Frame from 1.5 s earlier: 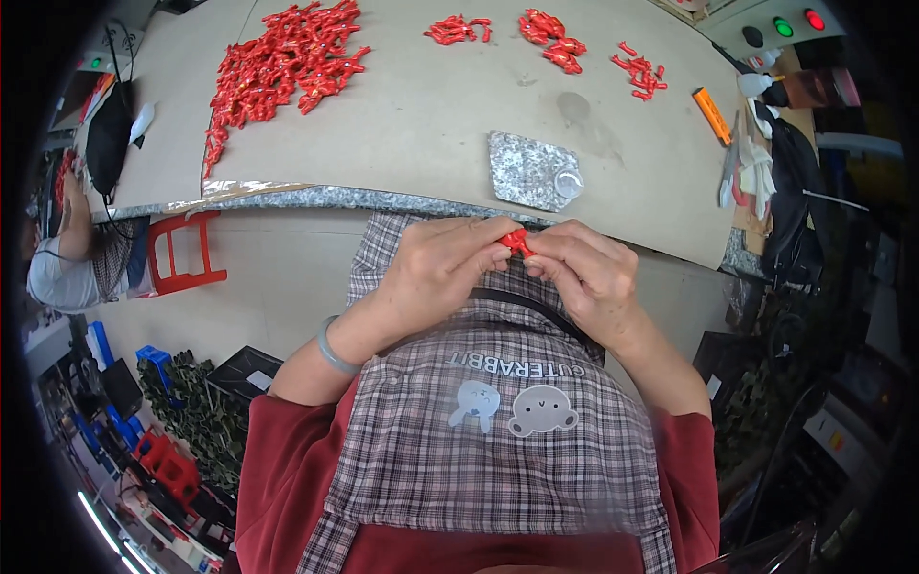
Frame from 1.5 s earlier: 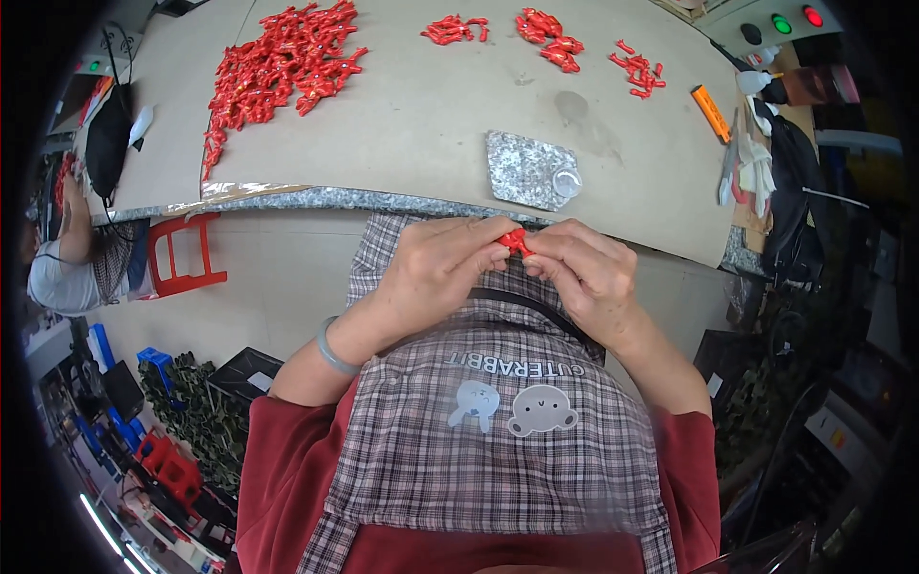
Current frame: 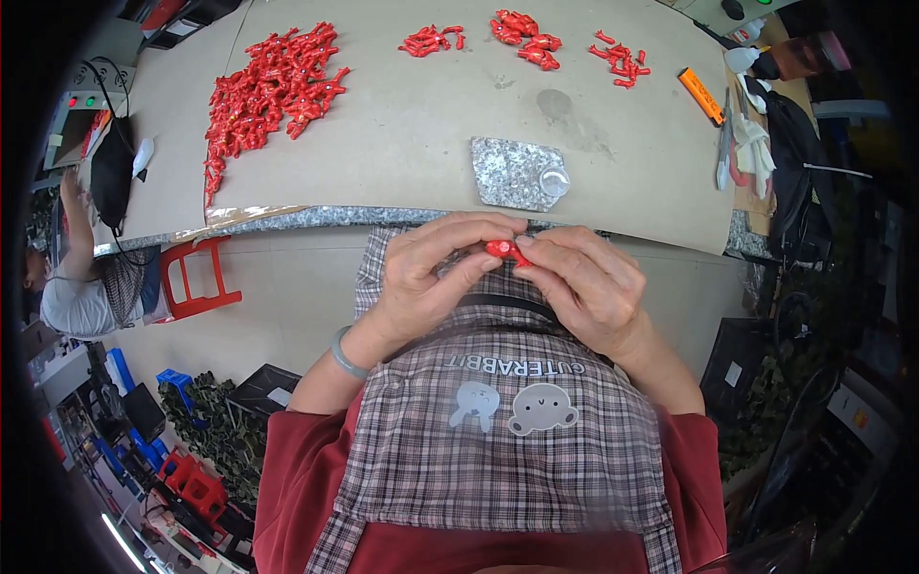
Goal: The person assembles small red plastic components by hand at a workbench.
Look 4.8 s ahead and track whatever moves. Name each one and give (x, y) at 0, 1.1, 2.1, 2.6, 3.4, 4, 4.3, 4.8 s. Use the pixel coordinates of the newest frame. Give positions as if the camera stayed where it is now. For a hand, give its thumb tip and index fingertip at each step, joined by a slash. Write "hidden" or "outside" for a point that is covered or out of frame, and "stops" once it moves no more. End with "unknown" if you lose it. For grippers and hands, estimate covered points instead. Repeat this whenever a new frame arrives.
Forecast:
red plastic figure body: (503, 250) (487, 225) (453, 213) (490, 220) (499, 228) (506, 233) (513, 234) (510, 226)
small red plastic figure arm: (521, 260) (506, 210) (482, 211) (471, 212) (478, 220) (483, 226) (493, 220) (492, 215)
small red plastic figure arm: hidden hidden (491, 74) (585, 171) (568, 184) (570, 182) (572, 181) (580, 188)
left hand: (498, 257)/(508, 231) (477, 232)/(499, 193) (463, 219)/(472, 208) (486, 220)/(505, 199) unknown
right hand: (520, 265)/(529, 244) (509, 214)/(502, 192) (498, 76)/(498, 77) (594, 172)/(575, 156) (585, 184)/(574, 174) (592, 190)/(576, 179) (586, 185)/(578, 173) (589, 190)/(584, 175)

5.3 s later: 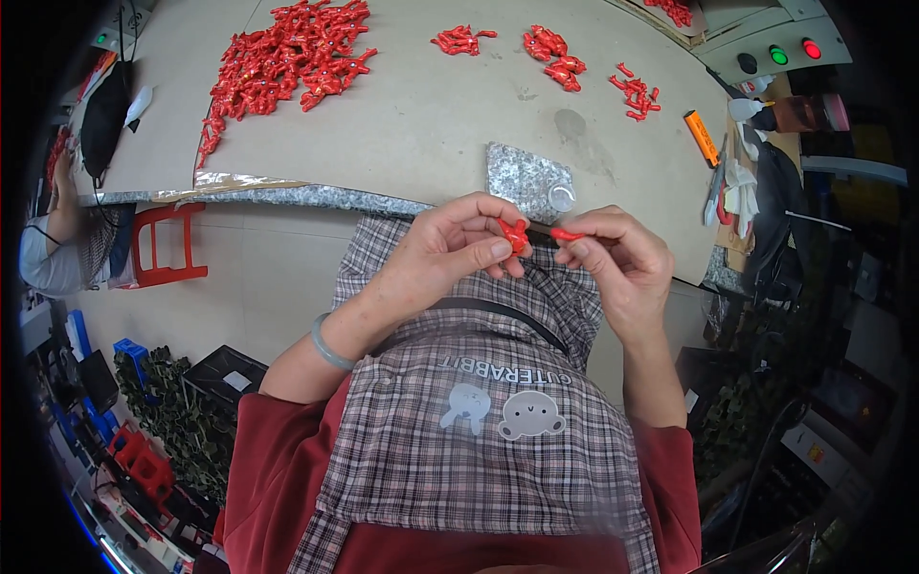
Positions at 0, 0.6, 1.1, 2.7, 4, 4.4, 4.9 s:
red plastic figure body: (517, 238) (518, 244) (517, 244) (512, 238) (513, 236) (509, 229) (539, 202)
small red plastic figure arm: (504, 225) (507, 232) hidden hidden hidden hidden (519, 195)
small red plastic figure arm: (563, 234) (537, 253) (531, 257) (530, 246) (535, 240) (527, 231) (558, 186)
left hand: (509, 243)/(522, 223) (507, 249)/(524, 227) (508, 253)/(525, 230) (506, 244)/(517, 221) (512, 251)/(520, 215) (503, 247)/(515, 210) (520, 253)/(514, 158)
right hand: (569, 243)/(566, 224) (544, 261)/(542, 244) (540, 262)/(543, 249) (531, 250)/(532, 240) (539, 247)/(543, 228) (541, 250)/(552, 208) (537, 237)/(562, 204)

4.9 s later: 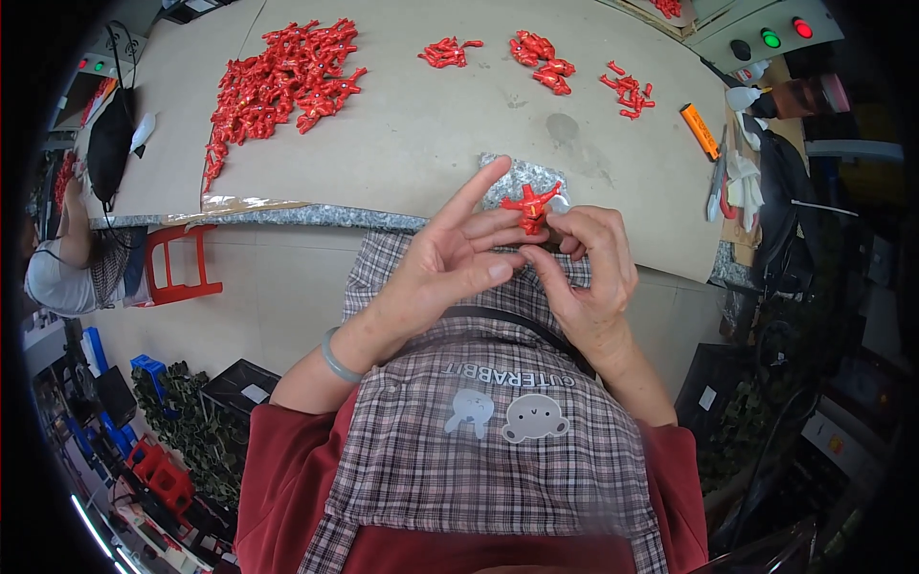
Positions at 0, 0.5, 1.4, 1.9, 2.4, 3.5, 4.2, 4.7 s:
red plastic figure body: (531, 210) (546, 219) (588, 231) (577, 231) (573, 234) (640, 202) (644, 196) (647, 214)
small red plastic figure arm: (511, 204) (549, 212) (614, 228) (603, 231) (595, 229) (653, 201) (654, 190) (656, 206)
small red plastic figure arm: (550, 192) (558, 200) (573, 213) (570, 211) (566, 209) (621, 185) (628, 177) (635, 184)
left hand: (513, 263)/(505, 166) (535, 317)/(539, 183) (509, 253)/(516, 161) (509, 255)/(522, 172) (516, 254)/(520, 173) (503, 247)/(519, 175) (496, 245)/(516, 180) (493, 227)/(499, 152)
right hand: (533, 245)/(554, 211) (534, 238)/(554, 187) (600, 242)/(567, 190) (584, 246)/(572, 182) (582, 247)/(562, 188) (652, 213)/(617, 168) (657, 203)/(629, 163) (658, 218)/(638, 172)

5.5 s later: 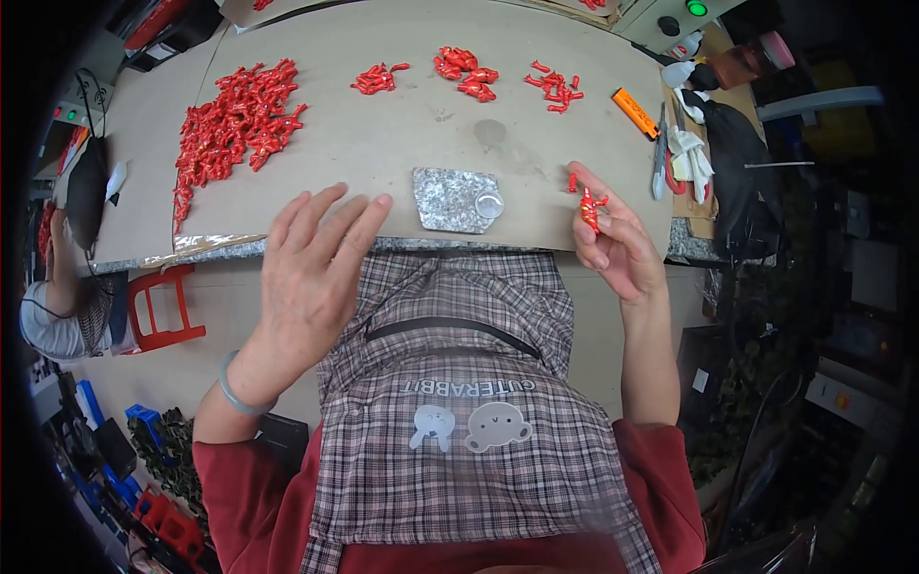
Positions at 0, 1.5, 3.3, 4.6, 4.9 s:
red plastic figure body: (589, 211) (510, 210) (516, 221) (518, 232) (489, 175)
small red plastic figure arm: (602, 201) (529, 206) (534, 227) (566, 220) (593, 175)
small red plastic figure arm: (572, 181) hidden (546, 147) stops
left hand: (343, 252)/(380, 197) (518, 217)/(531, 200) (516, 238)/(521, 200) (514, 249)/(525, 209) (488, 196)/(501, 156)
right hand: (599, 217)/(574, 169) (567, 170)/(561, 166) (528, 240)/(533, 210) (591, 218)/(577, 221) (613, 182)/(600, 178)

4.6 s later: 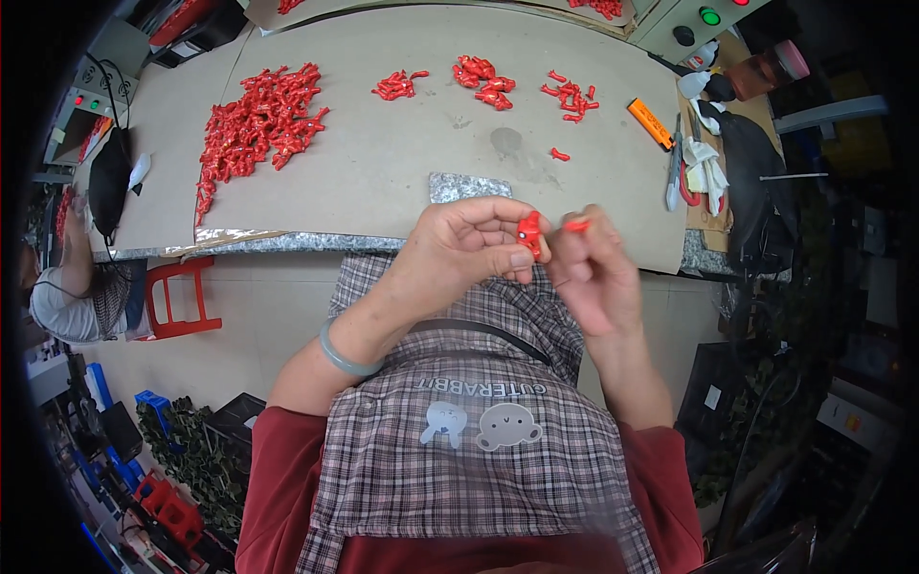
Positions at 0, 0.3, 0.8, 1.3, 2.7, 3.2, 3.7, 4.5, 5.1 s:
red plastic figure body: (528, 235) (501, 179) outside hidden hidden hidden hidden hidden hidden
small red plastic figure arm: (576, 225) (605, 182) (603, 171) (598, 169) (597, 169) (582, 182) (549, 210) (522, 212) (523, 214)
red plastic figure body: (494, 99) (494, 99) (494, 99) (494, 99) (497, 102) (475, 127) (457, 183) (438, 198) (444, 198)
left hand: (524, 252)/(537, 213) (500, 199)/(513, 161) outside unknown
right hand: (601, 224)/(587, 226) (625, 189)/(612, 185) (615, 174)/(612, 169) (609, 170)/(609, 166) (607, 173)/(604, 165) (586, 185)/(582, 172) (555, 214)/(551, 201) (536, 212)/(530, 201) (540, 216)/(531, 205)

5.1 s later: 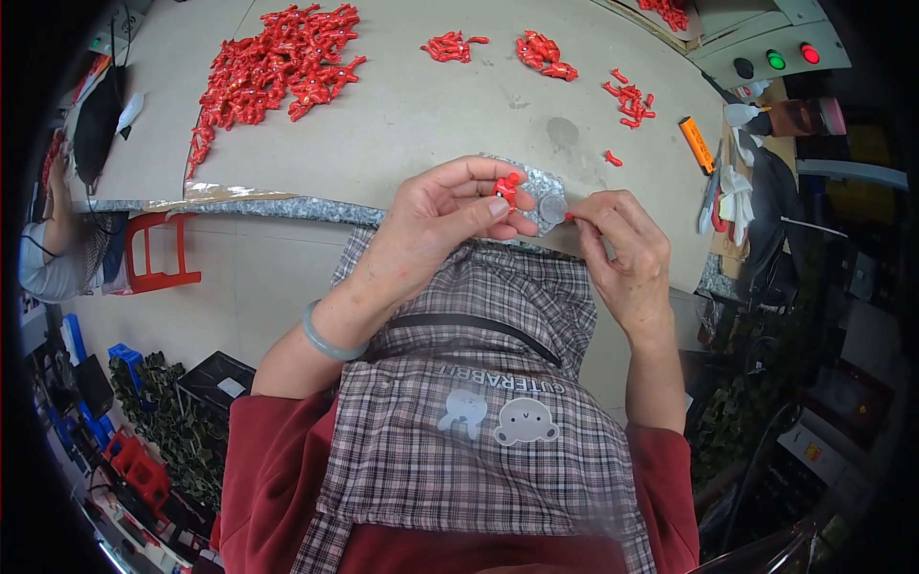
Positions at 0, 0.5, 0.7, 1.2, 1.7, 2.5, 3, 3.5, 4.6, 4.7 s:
small red plastic figure arm: (569, 217) (580, 218) (570, 228) (557, 233) (556, 235) (552, 252) hidden hidden (541, 225) (541, 225)
red plastic figure body: (505, 191) (526, 213) (534, 222) (540, 230) (545, 228) (544, 244) (547, 249) (546, 249) (521, 226) (521, 225)
left hand: (504, 198)/(522, 173) (521, 224)/(539, 198) (527, 234)/(541, 209) (533, 245)/(547, 215) (530, 236)/(553, 205) (524, 245)/(552, 224) (526, 251)/(553, 230) (526, 250)/(553, 233) (517, 241)/(526, 206) (516, 243)/(525, 208)
right hand: (585, 221)/(580, 209) (594, 220)/(584, 209) (585, 230)/(578, 219) (563, 239)/(564, 228) (559, 237)/(559, 228) (549, 256)/(561, 244) unknown

